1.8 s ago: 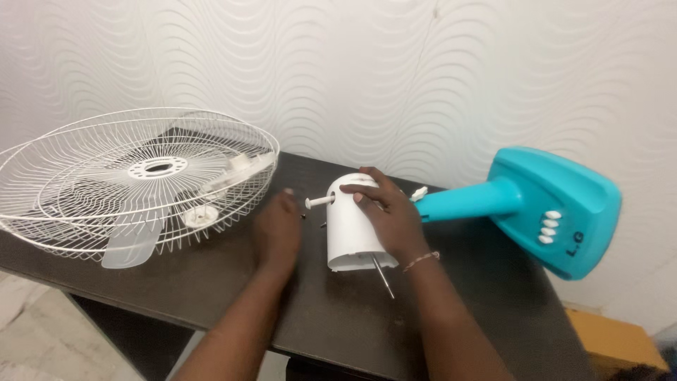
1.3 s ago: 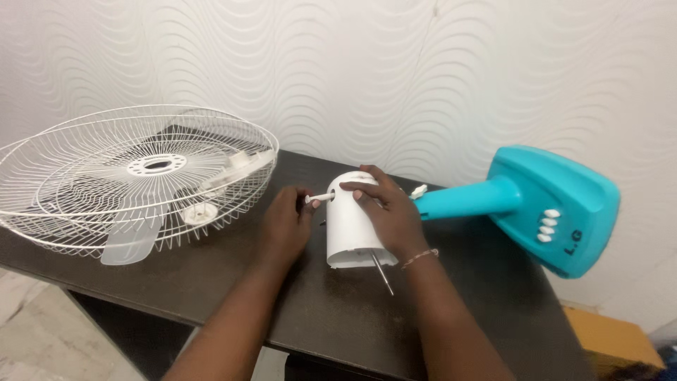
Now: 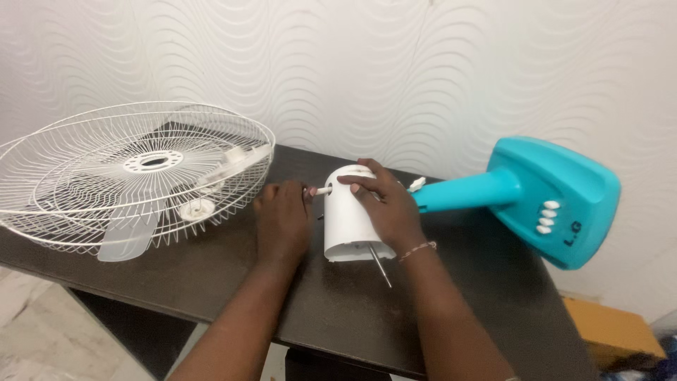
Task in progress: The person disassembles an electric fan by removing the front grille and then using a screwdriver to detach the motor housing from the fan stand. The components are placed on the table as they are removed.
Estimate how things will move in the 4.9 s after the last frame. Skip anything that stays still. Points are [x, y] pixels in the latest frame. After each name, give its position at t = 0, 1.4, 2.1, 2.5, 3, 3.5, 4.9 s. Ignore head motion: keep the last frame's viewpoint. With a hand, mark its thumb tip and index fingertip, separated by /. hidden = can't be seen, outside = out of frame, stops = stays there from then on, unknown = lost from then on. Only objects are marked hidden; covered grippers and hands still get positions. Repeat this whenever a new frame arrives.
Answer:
left hand: [314, 189]/[305, 194] [314, 185]/[306, 200] [313, 183]/[307, 200] [319, 193]/[302, 195] [319, 191]/[301, 186] [313, 184]/[313, 194] [325, 187]/[327, 187]

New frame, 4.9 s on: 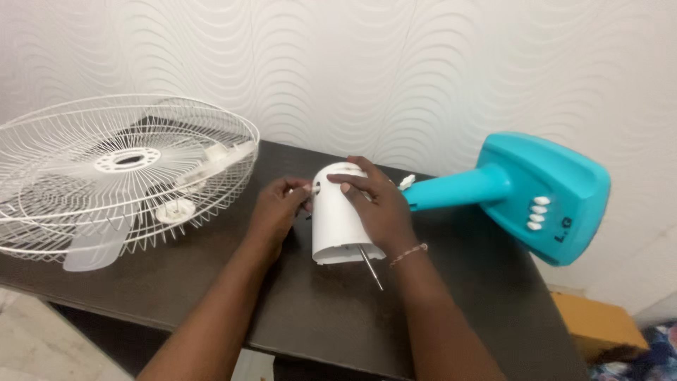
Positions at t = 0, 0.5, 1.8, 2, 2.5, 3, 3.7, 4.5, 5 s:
left hand: [312, 186]/[314, 185] [307, 202]/[298, 190] [295, 186]/[294, 210] [308, 196]/[289, 205] [303, 196]/[289, 205] [306, 186]/[288, 194] [299, 190]/[293, 208] [306, 193]/[294, 178] [295, 182]/[287, 185]

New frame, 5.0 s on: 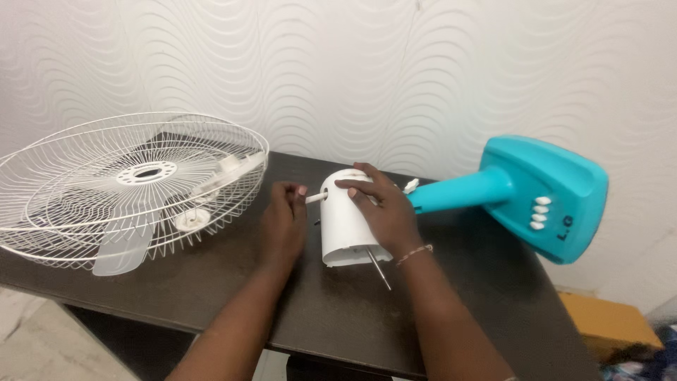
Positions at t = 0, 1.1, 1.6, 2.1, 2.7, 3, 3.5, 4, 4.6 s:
left hand: [302, 189]/[295, 192] [301, 181]/[305, 192] [306, 211]/[297, 195] [315, 228]/[298, 197] [317, 232]/[296, 203] [286, 208]/[278, 188] [312, 203]/[312, 192] [306, 191]/[299, 205] [310, 194]/[301, 207]
right hand: [349, 190]/[341, 182] [349, 191]/[340, 184] [348, 190]/[339, 183] [351, 192]/[341, 184] [350, 189]/[341, 183] [348, 188]/[339, 182] [347, 188]/[337, 180] [344, 187]/[334, 180] [329, 198]/[323, 183]

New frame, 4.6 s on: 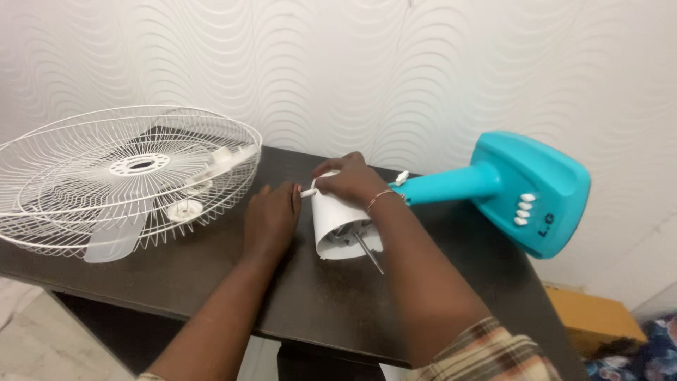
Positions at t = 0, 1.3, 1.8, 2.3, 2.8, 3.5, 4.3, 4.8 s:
left hand: [301, 187]/[292, 200] [303, 196]/[297, 194] [306, 200]/[300, 196] [312, 202]/[297, 190] [300, 194]/[295, 204] [301, 199]/[292, 203] [301, 190]/[291, 201] [310, 195]/[297, 191]
right hand: [320, 191]/[314, 177] [316, 191]/[330, 173] [316, 190]/[329, 174] [320, 191]/[331, 174] [319, 186]/[326, 170] [320, 185]/[329, 167] [321, 186]/[331, 170] [321, 181]/[332, 163]

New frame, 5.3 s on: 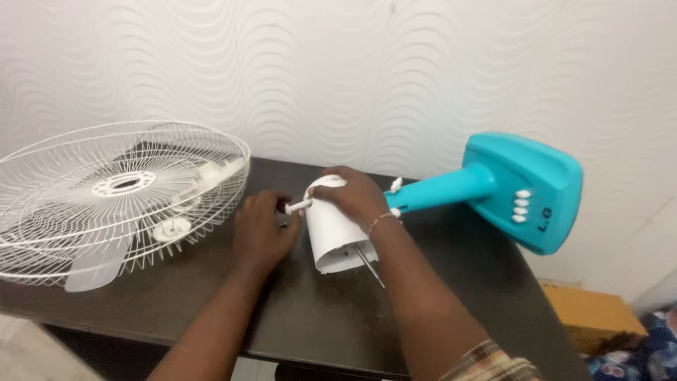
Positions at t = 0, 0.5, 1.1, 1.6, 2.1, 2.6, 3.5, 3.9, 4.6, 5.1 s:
left hand: [299, 211]/[287, 199] [298, 206]/[287, 193] [295, 198]/[274, 178] [295, 188]/[276, 183] [310, 196]/[288, 186] [303, 206]/[297, 191] [302, 204]/[295, 201] [294, 196]/[286, 210] [299, 212]/[292, 198] [306, 212]/[289, 196]

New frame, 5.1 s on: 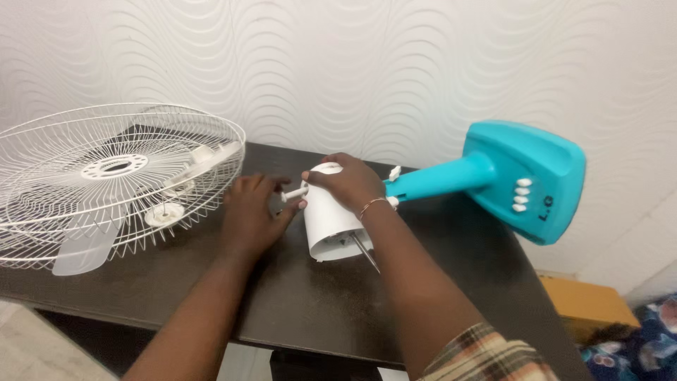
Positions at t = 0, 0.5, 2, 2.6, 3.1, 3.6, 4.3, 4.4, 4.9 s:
left hand: [302, 204]/[285, 187] [298, 203]/[289, 190] [296, 198]/[286, 196] [289, 186]/[282, 205] [299, 198]/[291, 193] [301, 202]/[295, 194] [298, 195]/[290, 206] [295, 190]/[291, 202] [294, 205]/[283, 197]

